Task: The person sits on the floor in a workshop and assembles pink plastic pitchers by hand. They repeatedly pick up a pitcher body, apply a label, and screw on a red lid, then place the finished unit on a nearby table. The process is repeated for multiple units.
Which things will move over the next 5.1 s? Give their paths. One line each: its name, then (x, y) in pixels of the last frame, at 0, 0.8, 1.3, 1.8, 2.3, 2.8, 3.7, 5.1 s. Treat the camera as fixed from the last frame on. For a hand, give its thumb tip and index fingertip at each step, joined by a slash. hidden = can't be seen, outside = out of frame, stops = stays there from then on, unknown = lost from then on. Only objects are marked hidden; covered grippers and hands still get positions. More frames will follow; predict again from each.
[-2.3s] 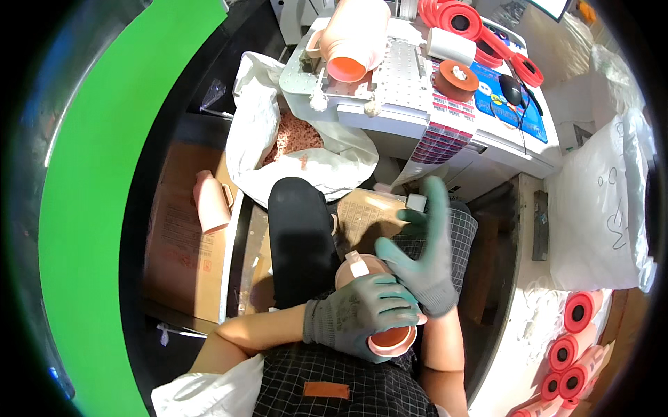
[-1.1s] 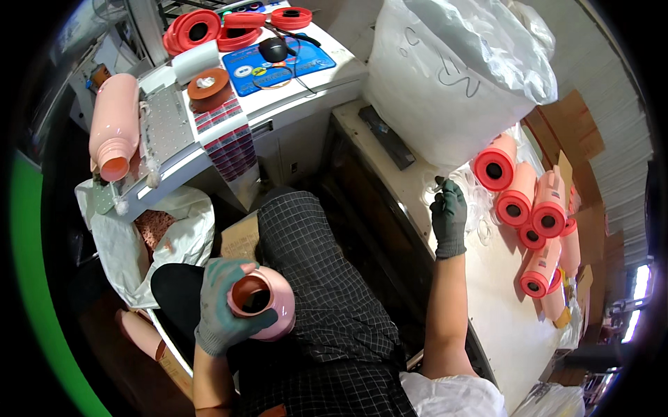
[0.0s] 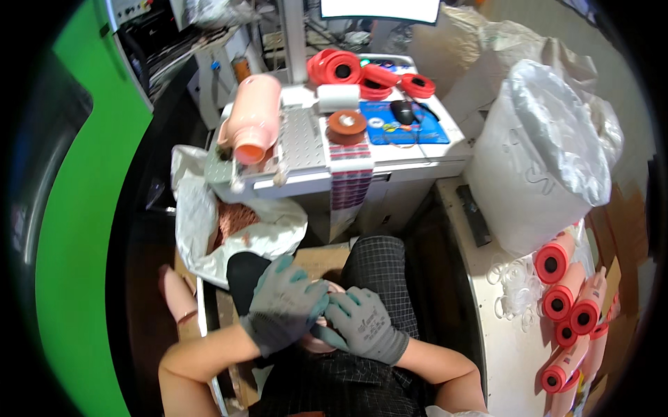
pink pitcher body: (324, 318) (356, 323) (396, 299) (425, 282) (424, 272) (420, 273) (423, 274) (249, 112)
pink pitcher body: (253, 115) (253, 115) (253, 115) (253, 115) (253, 115) (253, 115) (253, 115) (289, 321)
left hand: (321, 305)/(320, 294) (350, 317)/(347, 291) (345, 330)/(339, 313) (325, 231)/(315, 220) (336, 188)/(322, 171) (332, 185)/(326, 180) (362, 253)/(342, 249) (303, 323)/(280, 291)
right hand: (324, 331)/(324, 309) (366, 344)/(383, 328) (415, 358)/(448, 318) (440, 336)/(470, 308) (434, 327)/(464, 300) (423, 327)/(460, 304) (425, 328)/(457, 304) (239, 163)/(245, 119)

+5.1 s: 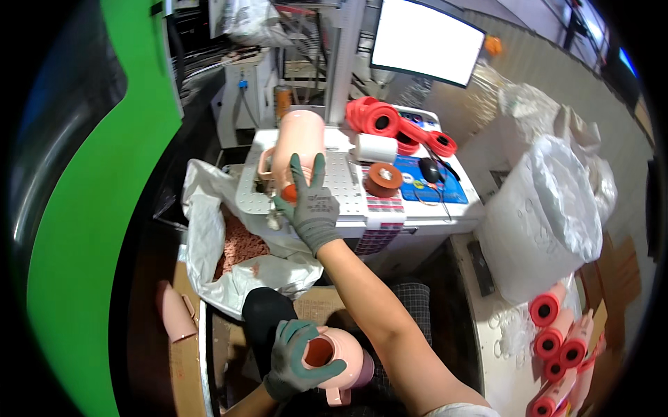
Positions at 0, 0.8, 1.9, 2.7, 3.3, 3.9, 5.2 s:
pink pitcher body: (336, 362) (361, 362) hidden (330, 316) (376, 340) (383, 344) (583, 301)
red screw lid: (441, 144) (441, 144) (445, 143) (431, 337) (446, 330) (458, 336) (565, 325)
small barcode label: hidden hidden hidden (357, 320) (391, 326) (411, 342) hidden
left hand: (341, 363)/(321, 333) (328, 356)/(337, 332) (289, 337)/(287, 322) (267, 296)/(274, 303) (322, 333)/(323, 325) (303, 326)/(308, 327) (394, 375)/(399, 335)
right hand: (280, 198)/(296, 155) (499, 351)/(507, 346) (435, 158)/(439, 159) (443, 336)/(449, 327) (430, 353)/(446, 322) (452, 358)/(449, 331) (580, 329)/(580, 319)

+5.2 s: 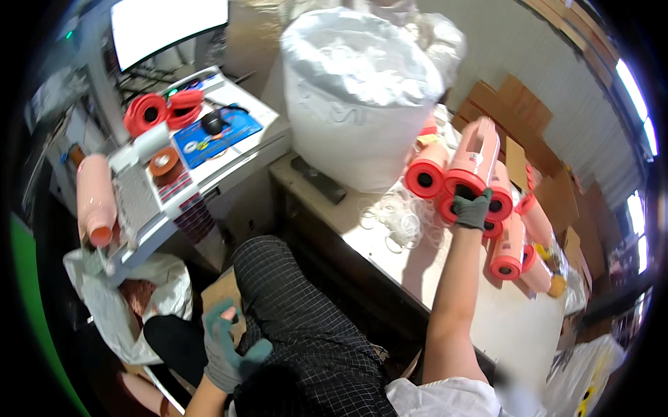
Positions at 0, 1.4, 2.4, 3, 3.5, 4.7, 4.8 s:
pink pitcher body: (146, 394) (243, 318) (265, 303) (260, 334) (264, 353) (271, 330) (271, 329)
white sealing ring: hidden hidden hidden hidden hidden (357, 242) (302, 252)
left hand: (269, 343)/(230, 308) (222, 380)/(219, 373) (228, 344)/(200, 332) (317, 354)/(314, 303) (275, 378)/(253, 340) (261, 328)/(211, 279) (267, 328)/(225, 283)
right hand: (490, 182)/(483, 172) (241, 278)/(240, 273) (300, 313)/(302, 293) (314, 350)/(318, 340) (248, 287)/(246, 259) (364, 243)/(366, 236) (310, 257)/(307, 245)

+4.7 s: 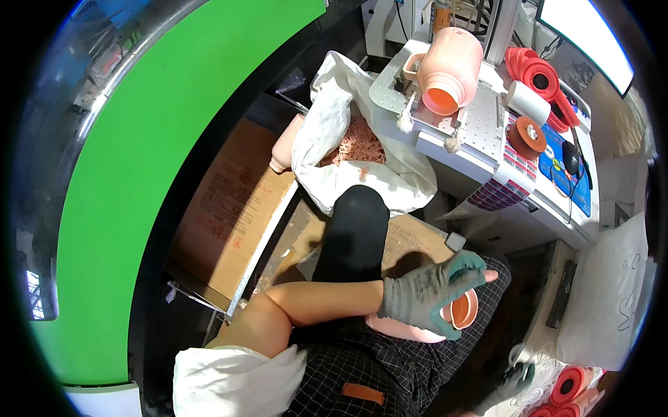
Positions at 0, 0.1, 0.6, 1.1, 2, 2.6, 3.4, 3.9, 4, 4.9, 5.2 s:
pink pitcher body: (423, 318) (424, 319) (418, 315) (429, 308) (428, 318) (437, 321) (513, 322) (510, 324) (509, 321) (502, 320) (513, 320)
small barcode label: hidden hidden hidden hidden hidden hidden hidden hidden hidden (500, 286) (525, 287)
white sealing ring: (519, 357) (513, 323) (463, 295) (439, 310) (444, 312) (447, 313) hidden hidden hidden hidden hidden
left hand: (449, 335)/(493, 275) (449, 339)/(499, 298) (429, 335)/(440, 306) (420, 333)/(437, 313) (452, 291)/(454, 284) (458, 306)/(470, 293) (479, 201)/(471, 183) (498, 191)/(497, 185) (495, 193)/(495, 187) (500, 286)/(488, 280) (467, 209)/(461, 171)
right hand: (520, 365)/(524, 361) (511, 335)/(519, 324) (444, 323)/(458, 307) (414, 336)/(438, 320) (422, 322)/(439, 322) (423, 328)/(443, 333) (474, 370)/(511, 369) (484, 366)/(501, 366) (480, 364)/(505, 368) (447, 357)/(495, 365) (472, 367)/(516, 369)

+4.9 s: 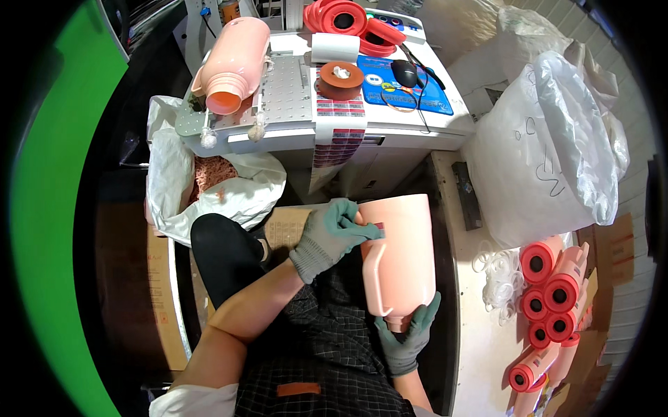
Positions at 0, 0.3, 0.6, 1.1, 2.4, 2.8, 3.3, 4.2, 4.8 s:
pink pitcher body: (236, 63) (236, 63) (222, 63) (250, 307) (269, 271) (271, 266) (272, 265) (306, 264) (305, 272)
pink pitcher body: (399, 259) (413, 251) (408, 153) (228, 54) (234, 63) stops
red screw lid: (385, 31) (385, 31) (385, 31) (385, 31) (385, 31) (376, 30) (410, 59) (382, 247) (383, 266)
small barcode label: (376, 230) (410, 214) (387, 103) hidden hidden hidden hidden hidden hidden
left hand: (374, 230)/(360, 231) (297, 183)/(269, 154) (228, 119)/(234, 96) (274, 306)/(244, 255) (201, 225)/(209, 231) (209, 245)/(215, 247) (220, 248)/(225, 249) (237, 250)/(255, 249) (226, 255)/(245, 252)
right hand: (380, 315)/(426, 300) (408, 311)/(456, 287) (409, 236)/(457, 204) (243, 109)/(219, 83) (409, 145)/(417, 136) (383, 42)/(391, 28) (413, 88)/(426, 74) (378, 273)/(398, 233) (385, 301)/(394, 256)

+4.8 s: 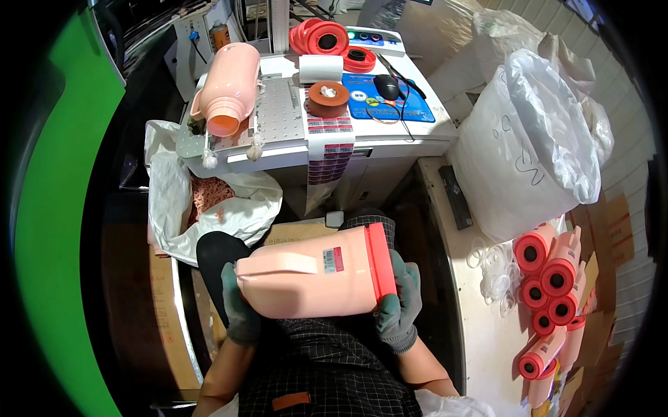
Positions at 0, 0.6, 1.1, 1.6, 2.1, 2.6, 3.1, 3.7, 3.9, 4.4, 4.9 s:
pink pitcher body: (309, 276) (323, 299) (349, 330) (593, 327) (583, 241) (573, 214) hidden hidden hidden (580, 228) (580, 228)
pink pitcher body: (141, 235) (141, 235) (141, 235) (141, 235) (141, 235) (141, 235) (160, 227) (160, 252) (146, 269) (216, 236) (290, 237)
red screw lid: (380, 263) (386, 278) (396, 319) (473, 287) (540, 275) (556, 233) hidden hidden hidden (558, 248) (558, 248)
left hand: (232, 269)/(249, 265) (227, 263)/(233, 255) (243, 268)/(245, 261) (267, 276)/(265, 260) (356, 342)/(351, 282) (269, 278)/(249, 256) (168, 257)/(170, 263) (180, 282)/(177, 274) (182, 310)/(172, 296) (193, 305)/(206, 285) (245, 330)/(246, 315)
right hand: (385, 296)/(389, 255) (436, 299)/(416, 251) (517, 284)/(485, 215) (427, 294)/(416, 272) (559, 272)/(556, 252) (550, 231)/(545, 221) (430, 236)/(433, 227) (354, 234)/(352, 224) (320, 239)/(315, 231) (248, 276)/(273, 219) (316, 242)/(297, 222)

